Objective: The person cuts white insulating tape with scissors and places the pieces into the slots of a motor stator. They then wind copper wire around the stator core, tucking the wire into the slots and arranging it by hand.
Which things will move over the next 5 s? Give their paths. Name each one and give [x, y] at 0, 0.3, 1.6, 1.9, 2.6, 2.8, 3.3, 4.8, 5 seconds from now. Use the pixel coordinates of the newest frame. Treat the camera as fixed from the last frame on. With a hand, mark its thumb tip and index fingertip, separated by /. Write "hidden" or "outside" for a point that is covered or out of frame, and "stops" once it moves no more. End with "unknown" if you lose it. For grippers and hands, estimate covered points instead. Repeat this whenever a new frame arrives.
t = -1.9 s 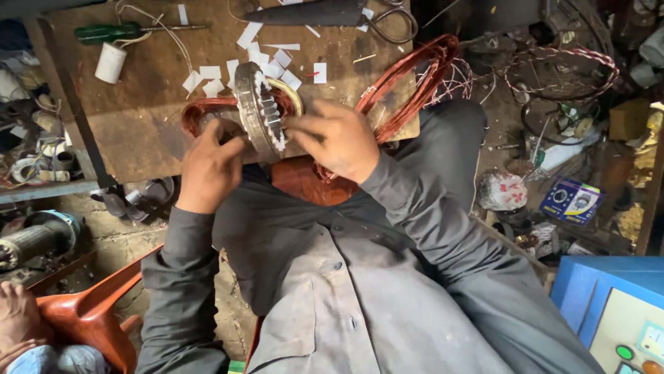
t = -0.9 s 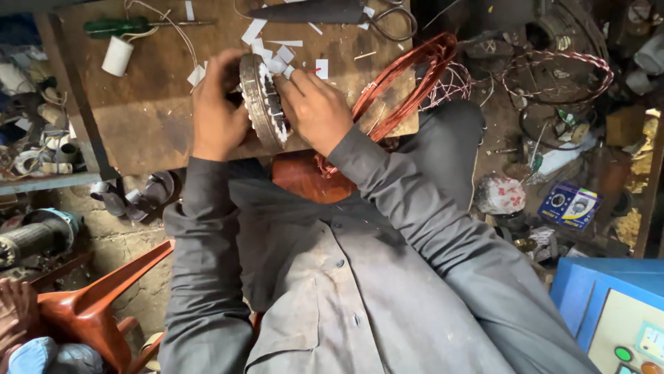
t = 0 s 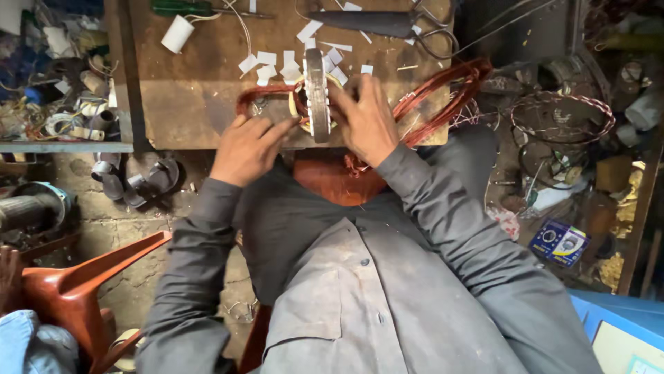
round metal motor stator with white slot liners: [316, 96] [330, 96] [338, 96] [347, 95] [340, 92] [343, 94] [334, 101] [320, 103] [318, 106]
small copper wire coil: [265, 101] [278, 102] [314, 84] [332, 97] [327, 88] [329, 90] hidden [337, 107] [334, 111]
left hand: [279, 138]/[293, 118] [272, 143]/[259, 121] [320, 102]/[262, 38] [319, 97]/[309, 80] [317, 87]/[312, 72] [323, 86]/[311, 81] [311, 93]/[309, 66] [304, 108]/[299, 80] [303, 119]/[302, 99]
right hand: [340, 116]/[330, 92] [349, 130]/[329, 86] [324, 101]/[321, 90] [365, 94]/[358, 97] [358, 95]/[346, 63] [360, 84]/[349, 68] [339, 92]/[345, 66] [345, 101]/[347, 92] [340, 103]/[340, 84]

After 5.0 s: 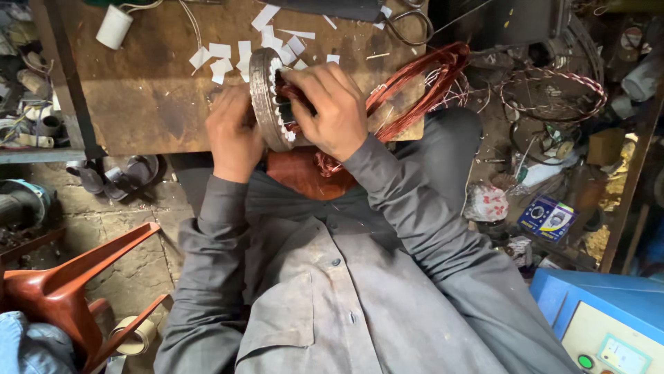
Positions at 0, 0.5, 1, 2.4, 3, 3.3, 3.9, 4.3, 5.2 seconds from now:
small copper wire coil: [290, 104] [307, 110] [299, 114] [299, 114] [304, 117] [302, 117] [303, 116] [306, 117] [295, 114]
left hand: [260, 112]/[255, 90] [270, 109]/[269, 94] [274, 98]/[272, 83] [265, 105]/[271, 85] [273, 111]/[262, 105] [269, 108]/[256, 99] [271, 106]/[260, 97] [268, 111]/[265, 95] [286, 89]/[266, 58]
right hand: [293, 97]/[289, 76] [308, 95]/[307, 87] [303, 99]/[307, 86] [304, 106]/[302, 94] [304, 96]/[303, 88] [296, 100]/[301, 88] [302, 95]/[304, 85] [310, 104]/[304, 95] [299, 95]/[300, 82]

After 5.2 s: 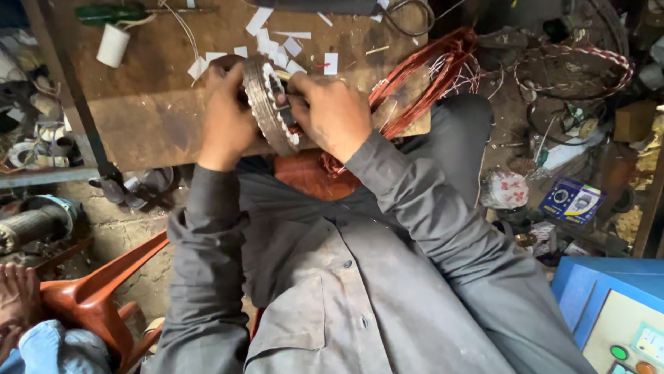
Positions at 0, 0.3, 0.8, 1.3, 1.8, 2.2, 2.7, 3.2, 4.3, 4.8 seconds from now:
round metal motor stator with white slot liners: [271, 106] [273, 108] [274, 106] [279, 105] [277, 97] [293, 81] [306, 67] [292, 55] [260, 76] [260, 76]
small copper wire coil: [290, 122] [292, 118] [294, 117] [296, 115] [299, 101] [301, 90] [303, 78] [292, 67] [255, 88] [255, 88]
small white insulation piece: hidden hidden hidden hidden hidden hidden hidden outside [337, 193] [343, 183]
left hand: [280, 97]/[258, 68] [272, 90]/[261, 55] [265, 96]/[260, 49] [255, 97]/[261, 51] [273, 85]/[259, 45] [278, 73]/[260, 30] [301, 67]/[275, 19] [283, 49]/[255, 4] [330, 199]/[325, 181] [338, 194]/[333, 170]
right hand: [293, 102]/[293, 90] [292, 92]/[296, 83] [298, 93]/[301, 85] [299, 89]/[304, 81] [293, 79]/[298, 71] [308, 33]/[318, 20] [306, 33]/[302, 3] outside [339, 197]/[337, 189] [344, 187]/[346, 175]

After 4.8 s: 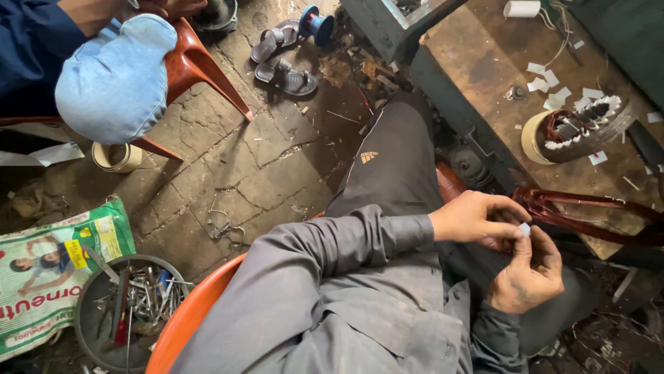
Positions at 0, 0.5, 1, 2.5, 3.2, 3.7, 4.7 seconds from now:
small white insulation piece: [524, 230] [501, 220] hidden [494, 224] [489, 218] [489, 217] [601, 135]
left hand: [516, 231]/[526, 216] [495, 220]/[501, 211] [485, 218]/[490, 212] [491, 221]/[495, 214] [482, 214]/[484, 210] [478, 213]/[483, 208] [569, 116]/[569, 106]
right hand: [524, 232]/[531, 229] [505, 223]/[508, 217] [492, 222]/[496, 220] [495, 227]/[503, 223] [493, 222]/[503, 219] [499, 223]/[506, 220] [603, 144]/[615, 140]

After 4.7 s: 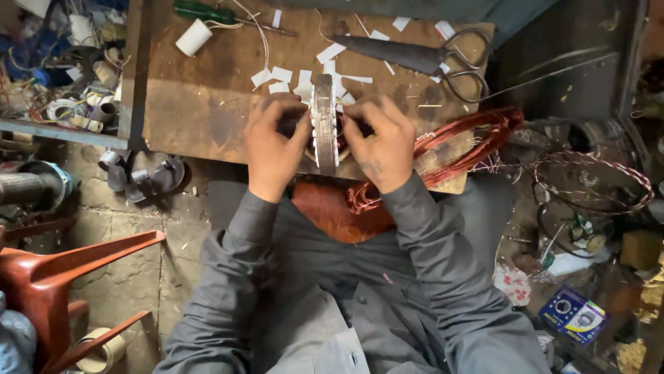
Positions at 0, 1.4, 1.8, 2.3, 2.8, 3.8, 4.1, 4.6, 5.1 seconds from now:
round metal motor stator with white slot liners: [325, 125] [319, 134] [328, 138] [324, 141] [322, 144] [325, 138] [324, 140] stops
left hand: [308, 117]/[300, 110] [311, 127]/[299, 124] [316, 131]/[300, 131] [314, 129]/[311, 105] [317, 134]/[314, 122] [323, 127]/[315, 92] [317, 127]/[314, 96] [312, 127]/[313, 109] [314, 129]/[312, 105]
right hand: [349, 118]/[352, 109] [347, 123]/[351, 111] [349, 130]/[350, 121] [350, 126]/[350, 118] [349, 129]/[350, 122] stops

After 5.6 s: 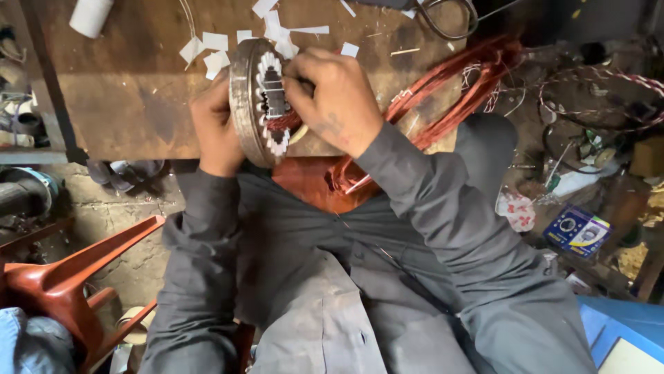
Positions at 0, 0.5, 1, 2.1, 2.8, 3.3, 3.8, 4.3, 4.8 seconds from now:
round metal motor stator with white slot liners: [259, 104] [260, 102] [259, 99] [262, 95] [264, 95] [263, 94] [266, 92] [263, 94] [286, 78]
small copper wire coil: [285, 119] [285, 119] [285, 119] [285, 119] [285, 119] [285, 119] [285, 119] [285, 119] [247, 87]
left hand: [257, 98]/[258, 83] [252, 85]/[247, 54] [247, 86]/[251, 59] [245, 74]/[248, 50] [249, 76]/[250, 48] [249, 74]/[251, 46] [252, 73]/[251, 48] [248, 67]/[244, 31] [253, 73]/[244, 32]
right hand: [289, 81]/[291, 76] [289, 90]/[281, 76] [284, 80]/[287, 75] [283, 82]/[283, 70] [282, 85]/[278, 69] [282, 81]/[282, 72] [284, 81]/[288, 67] [278, 82]/[272, 61] [315, 90]/[313, 58]

